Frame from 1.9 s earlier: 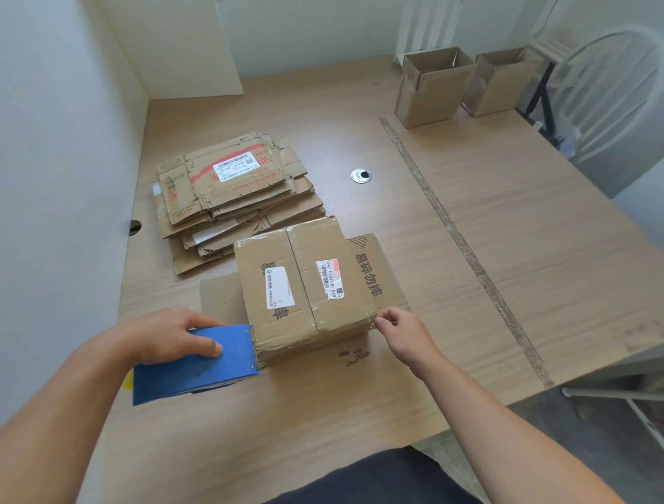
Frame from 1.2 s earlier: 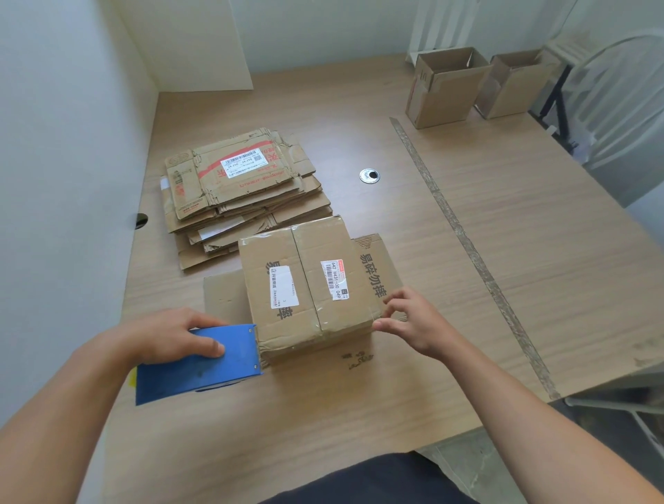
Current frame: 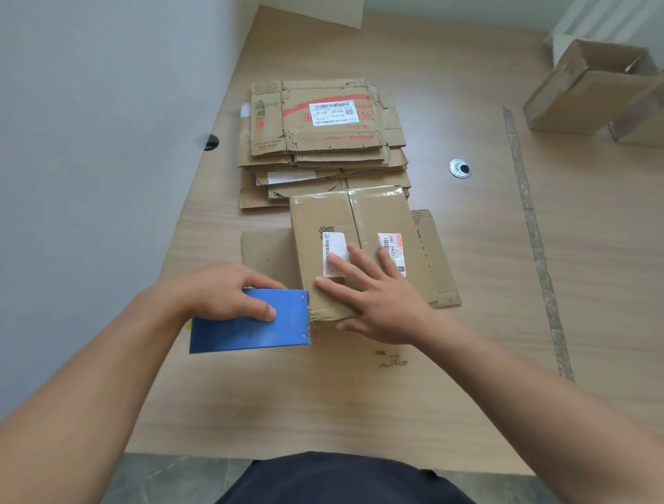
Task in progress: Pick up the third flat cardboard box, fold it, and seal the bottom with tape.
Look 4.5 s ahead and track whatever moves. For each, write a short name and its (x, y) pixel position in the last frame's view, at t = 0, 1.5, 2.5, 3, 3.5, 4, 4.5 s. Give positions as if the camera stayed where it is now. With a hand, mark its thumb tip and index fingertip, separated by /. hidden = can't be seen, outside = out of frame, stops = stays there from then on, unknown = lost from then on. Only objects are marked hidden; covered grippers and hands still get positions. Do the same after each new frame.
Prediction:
blue tape dispenser with yellow tape roll: (247, 324) (272, 326) (192, 319) stops
left hand: (275, 317)/(294, 299) (278, 300)/(273, 299) (247, 310)/(231, 274) (357, 327)/(354, 299) (333, 325)/(350, 292) (289, 329)/(300, 301) (300, 323)/(292, 298)
right hand: (338, 325)/(321, 276) (324, 318)/(312, 278) (414, 297)/(406, 270) (387, 327)/(387, 291) (349, 334)/(353, 278) (362, 319)/(356, 281) (362, 319)/(357, 280)

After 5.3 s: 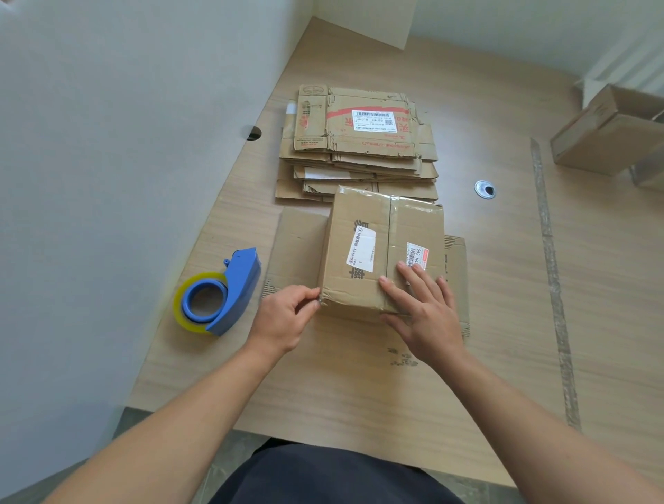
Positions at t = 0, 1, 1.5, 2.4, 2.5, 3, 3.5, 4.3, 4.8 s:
brown CONBA cardboard box with two white labels: (380, 255) (384, 249) (388, 254) (422, 264) (423, 268) (435, 310) (408, 315) (447, 285) (504, 206)
left hand: (316, 303)/(318, 291) (325, 276)/(323, 300) (338, 289)/(316, 274) (374, 305)/(363, 279) (393, 286)/(376, 255) (450, 304)/(408, 252) (386, 303)/(352, 257) (438, 220)/(400, 198) (458, 253)/(438, 183)
right hand: (385, 313)/(385, 278) (406, 288)/(432, 260) (415, 295)/(457, 274) (439, 238)/(445, 210) (438, 247)/(446, 217) (449, 254)/(443, 241) (454, 256)/(456, 239) (565, 215)/(538, 222) (606, 229)/(593, 208)

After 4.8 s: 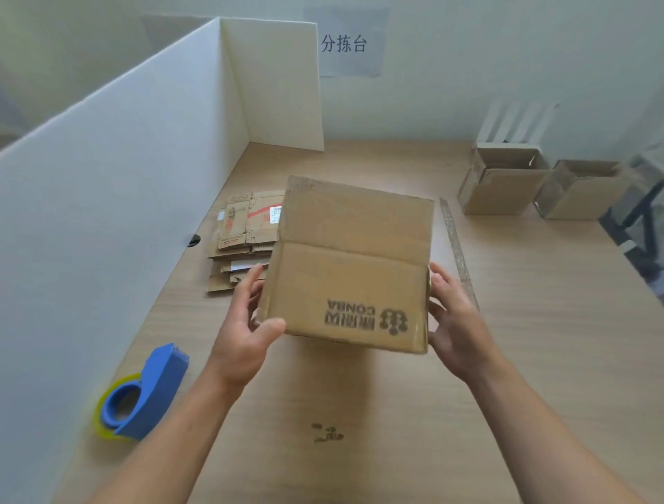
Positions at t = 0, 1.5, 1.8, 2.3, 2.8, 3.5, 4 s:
brown CONBA cardboard box with two white labels: (351, 270) (339, 350) (325, 351) (335, 349) (345, 343) (339, 333) (336, 333)
left hand: (285, 322)/(269, 266) (260, 345)/(256, 301) (261, 372)/(266, 340) (299, 474)/(271, 353) (292, 409)/(275, 356) (290, 400)/(254, 340) (298, 403)/(268, 350)
right hand: (432, 275)/(422, 258) (397, 291)/(405, 262) (375, 279)/(376, 251) (344, 285)/(372, 244) (396, 281)/(378, 276) (428, 311)/(413, 306) (406, 385)/(404, 343)

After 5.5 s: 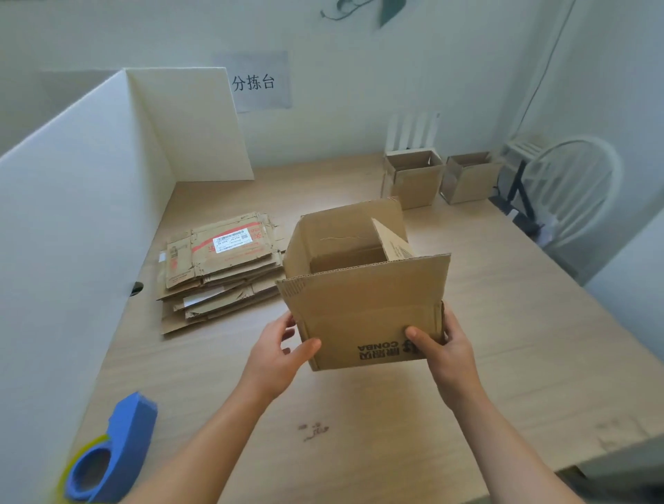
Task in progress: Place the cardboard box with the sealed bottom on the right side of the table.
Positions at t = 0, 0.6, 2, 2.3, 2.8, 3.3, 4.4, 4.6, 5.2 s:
brown CONBA cardboard box with two white labels: (363, 296) (469, 266) (479, 235) (480, 234) (479, 233) (479, 232) (490, 216) stops
left hand: (316, 339)/(306, 310) (432, 249)/(421, 226) (552, 219)/(528, 204) (542, 227)/(526, 221) (508, 209)/(503, 202) (511, 213)/(502, 194) (458, 245)/(439, 227) (420, 268)/(402, 250) (281, 288)/(266, 278)
right hand: (407, 328)/(422, 296) (544, 268)/(554, 247) (545, 198)/(542, 186) (566, 195)/(555, 182) (579, 177)/(574, 171) (572, 175)/(571, 169) (480, 238)/(472, 231) (443, 257)/(436, 248) (323, 267)/(328, 265)

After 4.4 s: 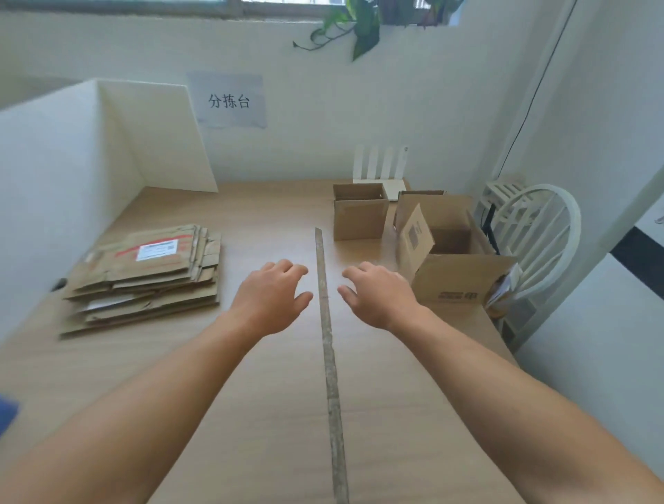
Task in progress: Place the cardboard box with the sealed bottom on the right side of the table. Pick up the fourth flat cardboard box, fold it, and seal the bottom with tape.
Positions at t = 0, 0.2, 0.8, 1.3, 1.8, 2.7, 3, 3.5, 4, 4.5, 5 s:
small cardboard box with red stripe: (140, 255) (140, 255) (140, 255) (140, 255) (192, 273) (210, 323) (218, 335) (210, 345) (210, 372) (206, 382) (210, 379)
left hand: (311, 287)/(305, 265) (254, 308)/(249, 285) (107, 309)/(104, 297) (69, 284)/(70, 280) (95, 272)/(89, 258) (89, 332)/(84, 291) (82, 373)/(70, 319) (45, 337)/(83, 344) (71, 363)/(83, 364) (42, 386)/(70, 339) (95, 364)/(98, 351)
right hand: (340, 283)/(345, 274) (283, 299)/(292, 288) (167, 293)/(183, 291) (132, 271)/(147, 272) (157, 254)/(170, 246) (188, 305)/(198, 294) (190, 332)/(204, 308) (202, 311)/(186, 312) (196, 339)/(202, 325) (202, 342)/(191, 331) (200, 337)/(194, 326)

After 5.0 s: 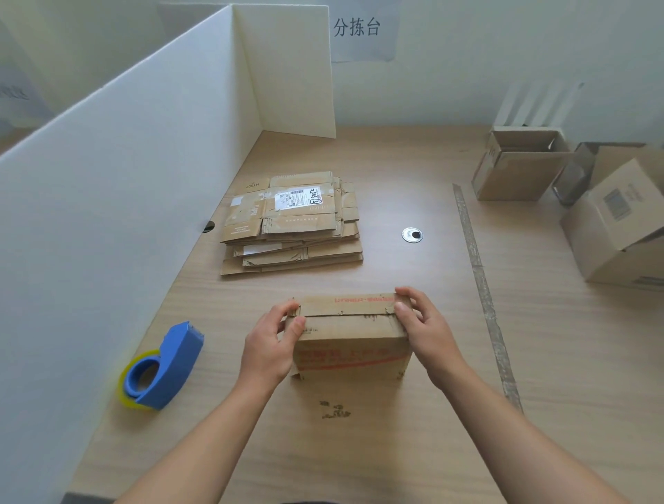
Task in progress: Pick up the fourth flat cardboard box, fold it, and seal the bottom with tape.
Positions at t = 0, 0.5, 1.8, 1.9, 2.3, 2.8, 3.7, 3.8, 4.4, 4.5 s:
blue tape dispenser with yellow tape roll: (162, 367) (162, 367) (162, 360) (162, 360) (175, 359) (220, 320) (280, 313) (280, 311) (290, 315) (289, 315)
small cardboard box with red stripe: (350, 333) (333, 339) (319, 336) (318, 336) (317, 336) (317, 340) (335, 344) stops
left hand: (300, 315)/(301, 303) (289, 329)/(284, 311) (184, 368)/(165, 332) (182, 370)/(164, 333) (193, 366)/(175, 329) (228, 335)/(223, 288) (267, 329)/(305, 325) (267, 327)/(305, 325) (267, 324)/(316, 334) (266, 322)/(315, 336)
right hand: (397, 301)/(392, 289) (374, 312)/(372, 298) (319, 339)/(320, 320) (318, 339)/(319, 320) (316, 339)/(319, 319) (319, 330)/(315, 312) (335, 325)/(325, 309) (332, 323)/(323, 304) (340, 321)/(329, 315) (338, 323)/(329, 318)

